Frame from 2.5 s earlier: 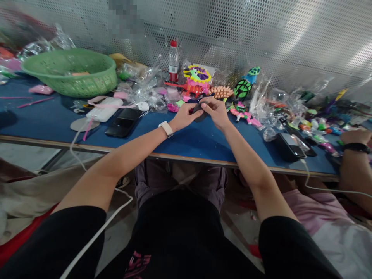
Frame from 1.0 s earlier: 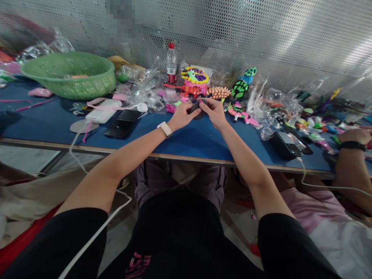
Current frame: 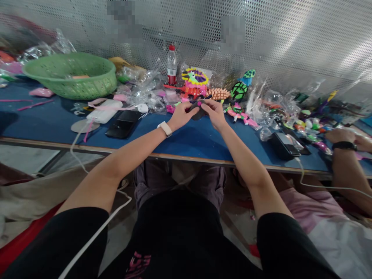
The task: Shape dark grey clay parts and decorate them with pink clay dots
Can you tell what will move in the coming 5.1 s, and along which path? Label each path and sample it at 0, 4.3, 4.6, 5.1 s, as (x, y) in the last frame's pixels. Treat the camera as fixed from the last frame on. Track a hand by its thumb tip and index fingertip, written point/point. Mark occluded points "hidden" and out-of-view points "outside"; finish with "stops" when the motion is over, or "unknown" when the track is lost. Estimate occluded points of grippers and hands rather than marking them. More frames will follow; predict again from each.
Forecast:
dark grey clay disc: (198, 111) (193, 129) stops
left hand: (201, 107)/(191, 114) (183, 85)/(191, 86) (193, 109)/(199, 101) (194, 108)/(194, 107)
right hand: (199, 104)/(196, 105) (192, 101)/(191, 104) (191, 102)/(193, 105) (191, 109)/(191, 106)

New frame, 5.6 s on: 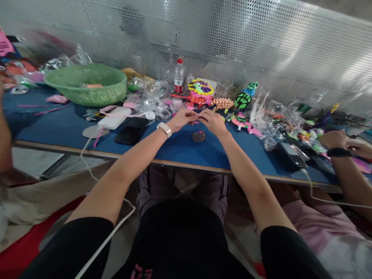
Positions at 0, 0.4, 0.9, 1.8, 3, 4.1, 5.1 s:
dark grey clay disc: (198, 136) (198, 136) (198, 136) (199, 135) (195, 121) stops
small pink clay piece: (196, 115) (188, 109) hidden hidden hidden hidden hidden
left hand: (201, 118)/(197, 119) (190, 108)/(189, 112) (190, 120)/(186, 125) (198, 141)/(196, 132) (204, 120)/(198, 125) stops
right hand: (195, 120)/(194, 120) (230, 99)/(225, 99) (205, 111)/(208, 113) (207, 132)/(200, 133) (207, 112)/(200, 109) (200, 111)/(198, 114) (198, 110)/(197, 113)

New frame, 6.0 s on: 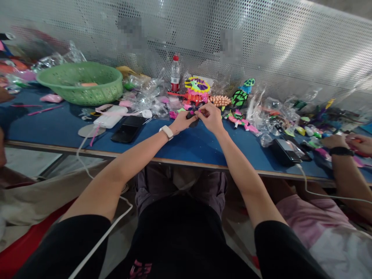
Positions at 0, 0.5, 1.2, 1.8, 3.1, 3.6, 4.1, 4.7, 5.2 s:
dark grey clay disc: (192, 119) (193, 117) (192, 117) (193, 118) (197, 114) (196, 131) stops
small pink clay piece: hidden hidden hidden hidden hidden (187, 107) (194, 109) (179, 100) (177, 105)
left hand: (201, 116)/(191, 122) (201, 115)/(191, 122) (199, 115)/(189, 121) (202, 116)/(189, 121) (194, 106)/(190, 116) (192, 108)/(192, 104) (199, 109)/(196, 115) (184, 97)/(183, 102) (178, 97)/(183, 106)
right hand: (192, 110)/(196, 113) (193, 112)/(194, 111) (193, 110)/(195, 111) (192, 110)/(193, 115) (196, 103)/(197, 111) (194, 118)/(196, 115) (194, 115)/(192, 112) (202, 104)/(200, 103) (201, 104)/(199, 106)

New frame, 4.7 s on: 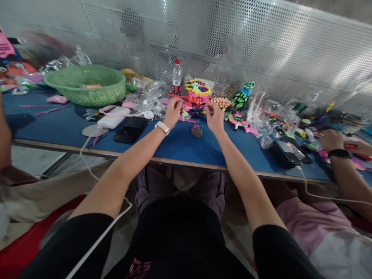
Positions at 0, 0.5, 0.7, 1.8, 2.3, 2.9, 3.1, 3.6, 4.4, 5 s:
dark grey clay disc: (196, 132) (196, 132) (196, 132) (197, 130) (197, 129) (196, 130) (196, 129) (195, 130) (195, 118) (195, 116)
left hand: (185, 98)/(184, 103) (179, 98)/(184, 107) (185, 99)/(186, 105) (198, 138)/(197, 125) (197, 138)/(198, 122) (199, 129)/(195, 122) (201, 130)/(198, 125) (202, 131)/(190, 126) (200, 118)/(190, 119) (200, 117)/(190, 120)
right hand: (203, 106)/(201, 105) (202, 105)/(200, 107) (201, 106)/(200, 108) (198, 121)/(198, 120) (199, 124)/(201, 122) (197, 123)/(203, 125) (196, 122)/(203, 125) (202, 109)/(201, 113) (193, 111)/(196, 112) (194, 111)/(196, 114)

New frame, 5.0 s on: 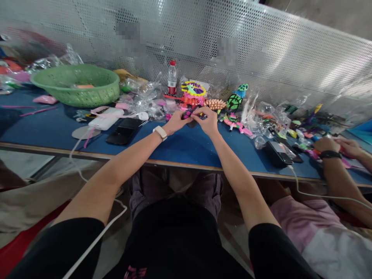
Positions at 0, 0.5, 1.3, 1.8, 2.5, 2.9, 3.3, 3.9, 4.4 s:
dark grey clay disc: (190, 118) (190, 118) (191, 118) (191, 119) (192, 118) (191, 118) (191, 120) (192, 119) (197, 114)
left hand: (195, 119)/(185, 121) (197, 117)/(185, 120) (196, 116)/(188, 117) (194, 112)/(186, 118) (195, 113)/(187, 118) (195, 112)/(187, 119) (197, 114)/(190, 117) (195, 115)/(187, 119) (186, 107)/(185, 111)
right hand: (189, 113)/(192, 116) (190, 113)/(191, 116) (190, 112)/(190, 111) (192, 113)/(189, 111) (190, 114)/(190, 113) (193, 112)/(191, 112) (193, 113)/(191, 113) (191, 114)/(191, 113) (196, 106)/(199, 112)

